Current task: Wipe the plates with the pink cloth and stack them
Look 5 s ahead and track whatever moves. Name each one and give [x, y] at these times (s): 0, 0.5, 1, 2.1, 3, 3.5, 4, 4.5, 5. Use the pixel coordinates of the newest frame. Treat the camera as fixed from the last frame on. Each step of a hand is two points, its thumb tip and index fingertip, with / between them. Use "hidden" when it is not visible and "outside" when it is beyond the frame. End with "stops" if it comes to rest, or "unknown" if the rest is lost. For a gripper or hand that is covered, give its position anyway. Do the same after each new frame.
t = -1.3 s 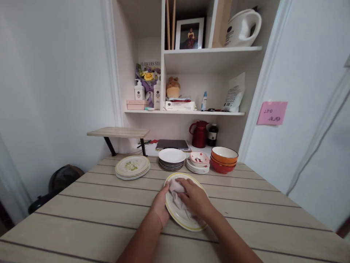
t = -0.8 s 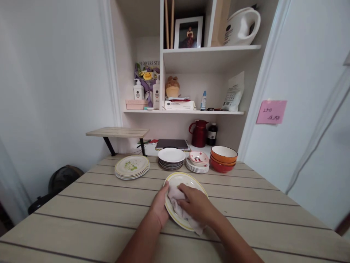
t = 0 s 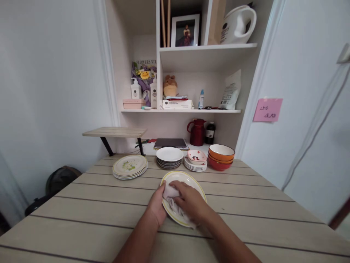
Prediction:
pale pink cloth: [177, 200] [180, 192] [175, 191] [186, 202] [176, 202] [189, 211] [177, 195] [180, 206] [181, 193]
right hand: [178, 200]/[171, 188] [185, 204]/[180, 172] [180, 198]/[169, 187] [185, 203]/[184, 197] [176, 211]/[171, 200] [186, 214]/[184, 204] [177, 204]/[174, 195] [181, 214]/[177, 204] [184, 204]/[180, 194]

